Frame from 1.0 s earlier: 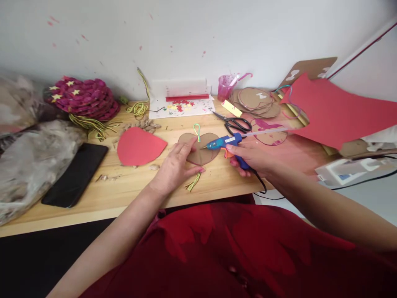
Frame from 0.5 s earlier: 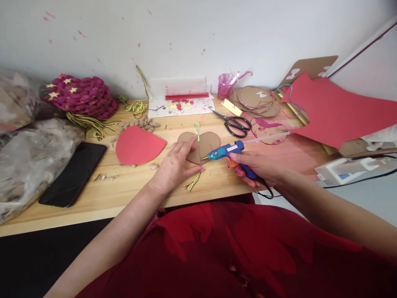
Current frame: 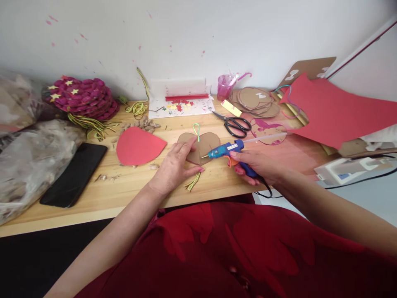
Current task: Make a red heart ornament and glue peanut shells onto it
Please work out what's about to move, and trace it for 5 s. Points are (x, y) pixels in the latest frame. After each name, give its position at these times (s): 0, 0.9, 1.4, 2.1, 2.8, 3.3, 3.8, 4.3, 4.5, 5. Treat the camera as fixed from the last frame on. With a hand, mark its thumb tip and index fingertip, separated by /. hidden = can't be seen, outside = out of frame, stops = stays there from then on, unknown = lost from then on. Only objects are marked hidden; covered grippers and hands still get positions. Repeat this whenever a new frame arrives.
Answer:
blue hot glue gun: (231, 149) (231, 152) (232, 152) (232, 147) (229, 138) (229, 150) (229, 144) (229, 144) (229, 144) (230, 138)
right hand: (228, 153)/(236, 164) (226, 158)/(237, 170) (229, 157)/(236, 169) (227, 151)/(234, 164) (224, 143)/(228, 152) (226, 154)/(231, 166) (226, 147)/(229, 156) (225, 148)/(229, 158) (226, 149)/(229, 159) (224, 142)/(227, 151)

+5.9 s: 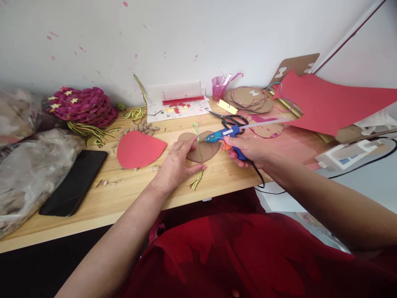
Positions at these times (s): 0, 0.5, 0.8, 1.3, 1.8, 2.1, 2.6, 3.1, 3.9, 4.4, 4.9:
blue hot glue gun: (228, 133) (227, 135) (228, 133) (228, 132) (232, 149) (231, 145) (229, 139) (229, 142) (226, 107) stops
left hand: (203, 166)/(200, 137) (202, 165)/(200, 137) (202, 166)/(199, 137) (202, 166)/(199, 138) (202, 167)/(199, 137) (203, 166)/(199, 137) (202, 166)/(200, 137) (202, 166)/(199, 136) (189, 145)/(182, 138) (179, 138)/(178, 139) (173, 134)/(173, 133)
right hand: (223, 138)/(227, 145) (222, 139)/(225, 147) (223, 137)/(226, 145) (223, 138)/(227, 146) (228, 154)/(237, 166) (227, 150)/(234, 161) (224, 143)/(229, 153) (225, 146)/(231, 156) (220, 104)/(220, 120) (221, 105)/(222, 122) (225, 107)/(223, 117)

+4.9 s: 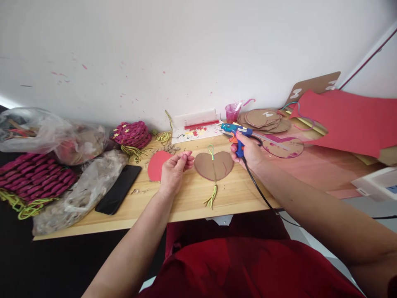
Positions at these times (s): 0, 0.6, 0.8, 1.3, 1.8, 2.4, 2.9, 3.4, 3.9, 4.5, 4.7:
left hand: (189, 154)/(190, 153) (189, 154)/(190, 155) (186, 152)/(188, 152) (181, 151)/(180, 150) (175, 150)/(174, 146) (171, 150)/(174, 156) (174, 151)/(176, 150) (176, 145)/(175, 145) (199, 138)/(199, 140) (197, 141)/(197, 141) (184, 136)/(185, 134)

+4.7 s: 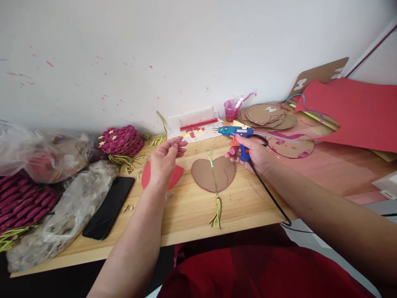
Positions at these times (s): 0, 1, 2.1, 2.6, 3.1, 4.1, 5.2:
rounded red paper cutout: (174, 175) (174, 175) (159, 176) (160, 176) (212, 168) (213, 174) (212, 172)
left hand: (180, 142)/(181, 139) (146, 144)/(146, 143) (153, 163)/(149, 155) (150, 159)/(148, 153) (192, 158)/(191, 150) (195, 165)/(195, 159) (205, 182)/(197, 153)
right hand: (235, 136)/(232, 142) (231, 138)/(231, 142) (231, 140)/(230, 141) (232, 140)/(233, 144) (233, 139)/(234, 141) (225, 154)/(231, 150) unknown

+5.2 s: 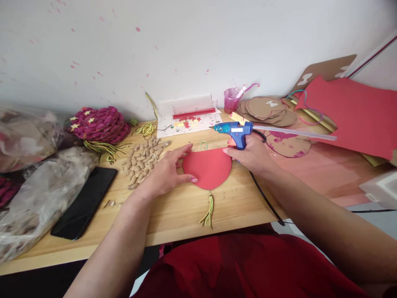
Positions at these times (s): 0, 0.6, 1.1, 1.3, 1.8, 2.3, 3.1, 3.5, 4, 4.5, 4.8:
blue hot glue gun: hidden (237, 131) (236, 130) (243, 125) (229, 135) (227, 138) (227, 138) (222, 142) stops
left hand: (198, 178)/(191, 145) (199, 177)/(198, 154) (199, 181)/(199, 158) (198, 180)/(199, 158) (197, 180)/(198, 157) (193, 179)/(189, 152) (195, 171)/(191, 155) (195, 171)/(190, 157) (194, 170)/(189, 156) (193, 170)/(188, 157) (190, 168)/(184, 159)

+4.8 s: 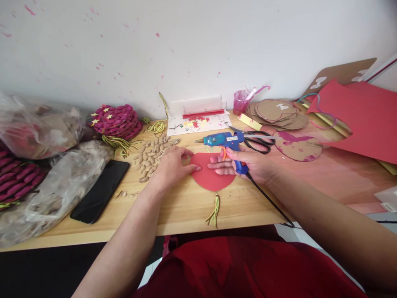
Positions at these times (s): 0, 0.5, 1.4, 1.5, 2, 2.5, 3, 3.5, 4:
left hand: (198, 166)/(192, 157) (194, 161)/(191, 158) (187, 157)/(190, 156) (188, 158)/(192, 157) (190, 159)/(191, 158) (188, 159)/(192, 156) (187, 156)/(189, 156) (195, 160)/(199, 156) (193, 161)/(199, 153)

